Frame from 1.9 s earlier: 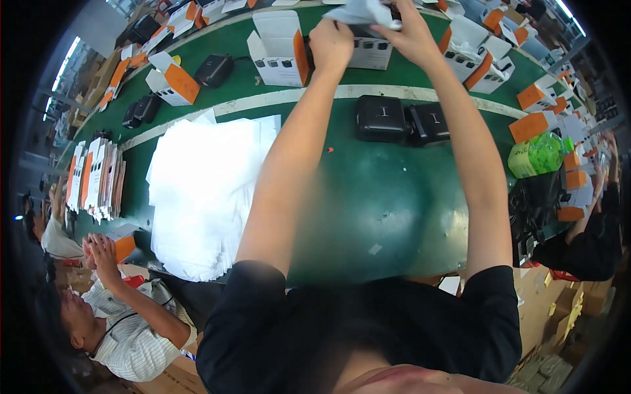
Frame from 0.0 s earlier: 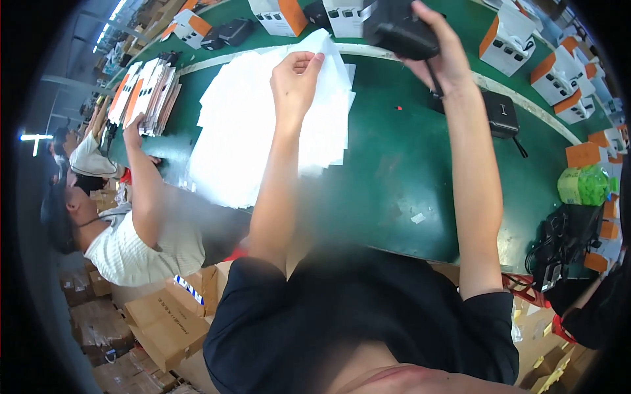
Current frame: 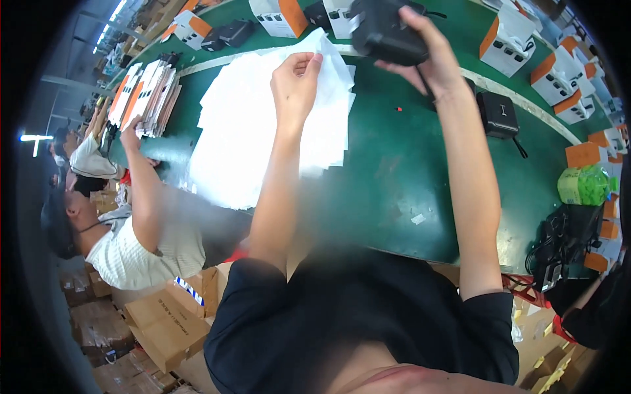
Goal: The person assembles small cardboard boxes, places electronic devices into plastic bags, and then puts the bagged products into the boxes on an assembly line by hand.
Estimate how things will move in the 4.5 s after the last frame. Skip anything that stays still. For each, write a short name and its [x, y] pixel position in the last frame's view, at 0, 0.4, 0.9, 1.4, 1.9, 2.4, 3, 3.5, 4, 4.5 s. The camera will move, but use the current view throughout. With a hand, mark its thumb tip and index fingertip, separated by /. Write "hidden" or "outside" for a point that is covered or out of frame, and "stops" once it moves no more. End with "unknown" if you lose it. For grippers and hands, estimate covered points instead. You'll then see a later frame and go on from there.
black device with orange buttons: [388, 33] [356, 57] [368, 47] [357, 61] [375, 53] [362, 49] outside outside hidden hidden
black device with orange buttons: hidden [410, 21] [410, 21] [410, 21] [410, 21] [410, 21] [410, 21] [410, 21] [410, 21] [473, 40]
white and orange cardboard box: [340, 17] [340, 17] [340, 17] [340, 17] [340, 17] [340, 17] [340, 17] [434, 29] [460, 16] [512, 62]
white plastic bag: [323, 53] [330, 64] [343, 66] [341, 81] [340, 50] [365, 59] outside outside hidden hidden
left hand: [317, 60]/[315, 62] [330, 66]/[334, 66] [341, 64]/[332, 75] [330, 58]/[331, 61] [351, 65]/[352, 65] [364, 55]/[358, 51] outside [408, 2]/[405, 6] [437, 6]/[433, 9] [307, 75]/[298, 75]
right hand: [407, 12]/[389, 23] [347, 58]/[360, 44] [365, 37]/[379, 35] [347, 63]/[360, 48] [356, 71]/[363, 48] [392, 16]/[393, 13] outside outside [496, 38]/[495, 19] [495, 42]/[497, 36]

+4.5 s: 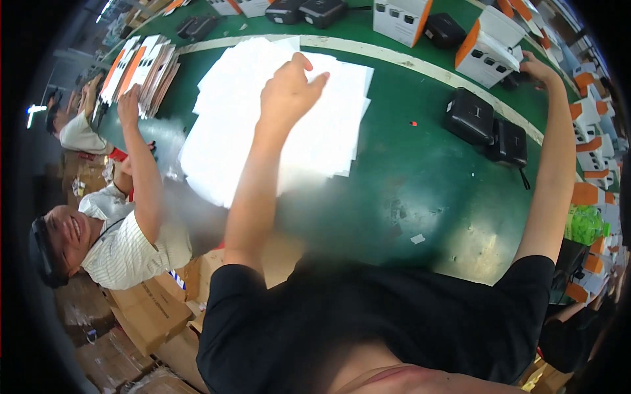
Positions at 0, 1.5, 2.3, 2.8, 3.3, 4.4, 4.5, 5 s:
black device with orange buttons: [513, 77] [346, 58] [344, 68] [348, 60] [416, 87] hidden hidden hidden
black device with orange buttons: [445, 30] [445, 30] [445, 30] [445, 30] [445, 30] [511, 72] [507, 68] [540, 53]
white plastic bag: [335, 89] [347, 86] [345, 86] [345, 84] [412, 83] [463, 17] hidden hidden
left hand: [319, 71]/[308, 68] [336, 58]/[336, 68] [322, 53]/[320, 56] [323, 53]/[326, 57] [421, 26]/[422, 29] outside outside [331, 73]/[320, 73]
right hand: [514, 64]/[516, 57] [353, 50]/[349, 44] [364, 60]/[369, 63] [376, 38]/[380, 38] [420, 63]/[430, 36] [517, 65]/[522, 61] [505, 64]/[517, 61] [538, 52]/[550, 46]

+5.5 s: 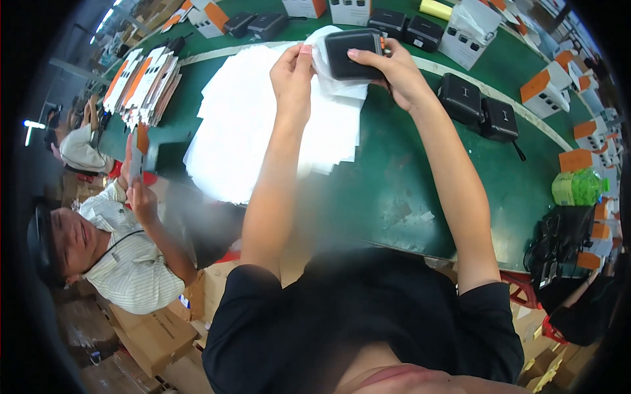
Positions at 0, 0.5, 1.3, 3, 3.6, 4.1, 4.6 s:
black device with orange buttons: [423, 33] [423, 33] [423, 33] [516, 68] [481, 39] [471, 61] [404, 66]
white plastic bag: [332, 67] [344, 53] [346, 47] hidden hidden hidden hidden
white plastic bag: hidden hidden hidden [413, 72] [393, 94] [391, 82] [359, 78]
left hand: [311, 48]/[317, 48] [360, 65]/[359, 72] [332, 50]/[325, 65] [377, 22]/[367, 17] [401, 94]/[394, 85] [410, 93]/[395, 86] [358, 56]/[356, 55]
right hand: [356, 54]/[368, 45] [364, 41]/[364, 43] [374, 56]/[371, 52] [498, 58]/[489, 32] [493, 45]/[498, 29] [499, 26]/[480, 18] [414, 39]/[394, 49]

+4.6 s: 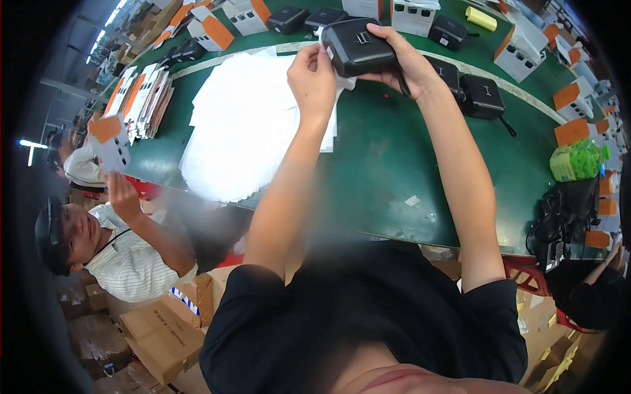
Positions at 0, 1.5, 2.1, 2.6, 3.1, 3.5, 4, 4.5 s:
black device with orange buttons: [443, 76] [443, 76] [437, 81] [372, 22] [333, 57] [320, 50] outside hidden
white and orange cardboard box: [363, 7] [392, 1] outside stops
white and orange cardboard box: [246, 15] [246, 15] [246, 15] [246, 15] [246, 15] [246, 15] [320, 4] [329, 14]
white plastic bag: [335, 71] outside hidden hidden hidden hidden hidden hidden
white plastic bag: hidden hidden [320, 74] [313, 58] [312, 65] [324, 51] outside outside
left hand: [330, 49]/[329, 49] outside [314, 69]/[297, 67] [304, 55]/[301, 57] [301, 48]/[307, 50] [321, 18]/[326, 18] outside outside
right hand: [378, 24]/[364, 38] outside [442, 92]/[435, 66] [391, 18]/[384, 14] [332, 48]/[343, 40] [339, 54]/[345, 16] outside outside

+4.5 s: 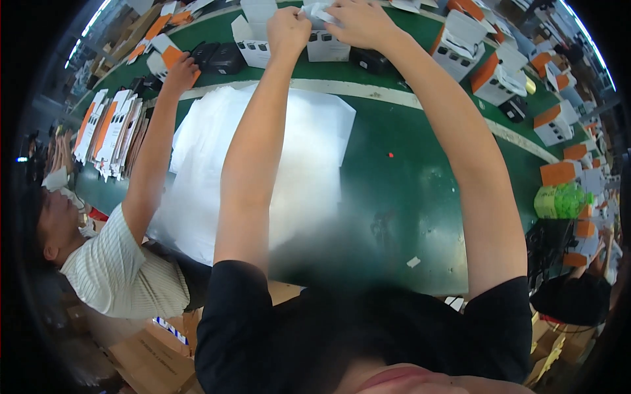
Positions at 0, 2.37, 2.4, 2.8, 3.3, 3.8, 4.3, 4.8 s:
black device with orange buttons: [403, 75] [403, 75] [403, 75] [403, 75] [403, 75] [476, 93] [482, 114] [394, 139]
white and orange cardboard box: [327, 44] [389, 55] [389, 54] [380, 60] [507, 96] stops
white plastic bag: [318, 14] hidden hidden hidden [384, 25] hidden hidden hidden
white plastic bag: hidden hidden hidden hidden hidden [329, 127] [338, 119] [352, 113]
left hand: [304, 15]/[304, 17] [377, 22]/[372, 15] [378, 23]/[372, 15] [376, 31]/[370, 27] [375, 28]/[362, 17] [336, 119]/[318, 108] [329, 113]/[327, 106] [335, 109]/[332, 103]
right hand: [332, 24]/[333, 13] [382, 9]/[387, 7] [384, 10]/[387, 8] [395, 19]/[395, 14] [457, 45]/[459, 50] [470, 92]/[481, 70] [478, 99]/[480, 91] [424, 103]/[401, 98]

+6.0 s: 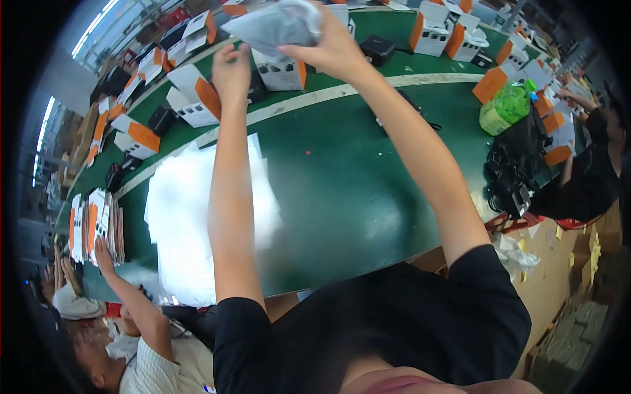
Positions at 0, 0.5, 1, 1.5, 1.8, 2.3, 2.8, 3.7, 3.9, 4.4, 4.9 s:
black device with orange buttons: [377, 49] [377, 49] [377, 49] [405, 51] [421, 38] [230, 156] [237, 160] [232, 55] [237, 52] [215, 66] [217, 67]
white and orange cardboard box: [281, 69] [304, 67] [296, 70] [345, 36] stops
white and orange cardboard box: [194, 98] [194, 98] [194, 98] [194, 98] [194, 98] [194, 98] [194, 98] [194, 98] [264, 81] [236, 94] [236, 89]
white plastic bag: [276, 27] [294, 33] [291, 57] hidden hidden hidden hidden hidden hidden hidden hidden
white plastic bag: hidden hidden hidden [248, 157] [239, 158] [247, 155] [249, 150] [269, 38] [259, 44] [232, 61] [226, 66]
left hand: [248, 48]/[240, 49] [283, 56]/[279, 57] [279, 57]/[275, 60] [238, 150]/[226, 151] [232, 156]/[229, 158] [227, 137]/[230, 135] [226, 136]/[234, 134] [222, 62]/[221, 63] [253, 67]/[250, 64] [221, 81]/[219, 78] [217, 84]/[214, 83]
right hand: [286, 52]/[299, 8] [301, 31]/[302, 3] [308, 57]/[308, 46] [406, 54]/[418, 39] [422, 39]/[428, 18] [252, 120]/[254, 115] [261, 139]/[256, 101] [273, 56]/[276, 22] [269, 49]/[265, 26] [246, 63]/[239, 45] [243, 62]/[232, 48]

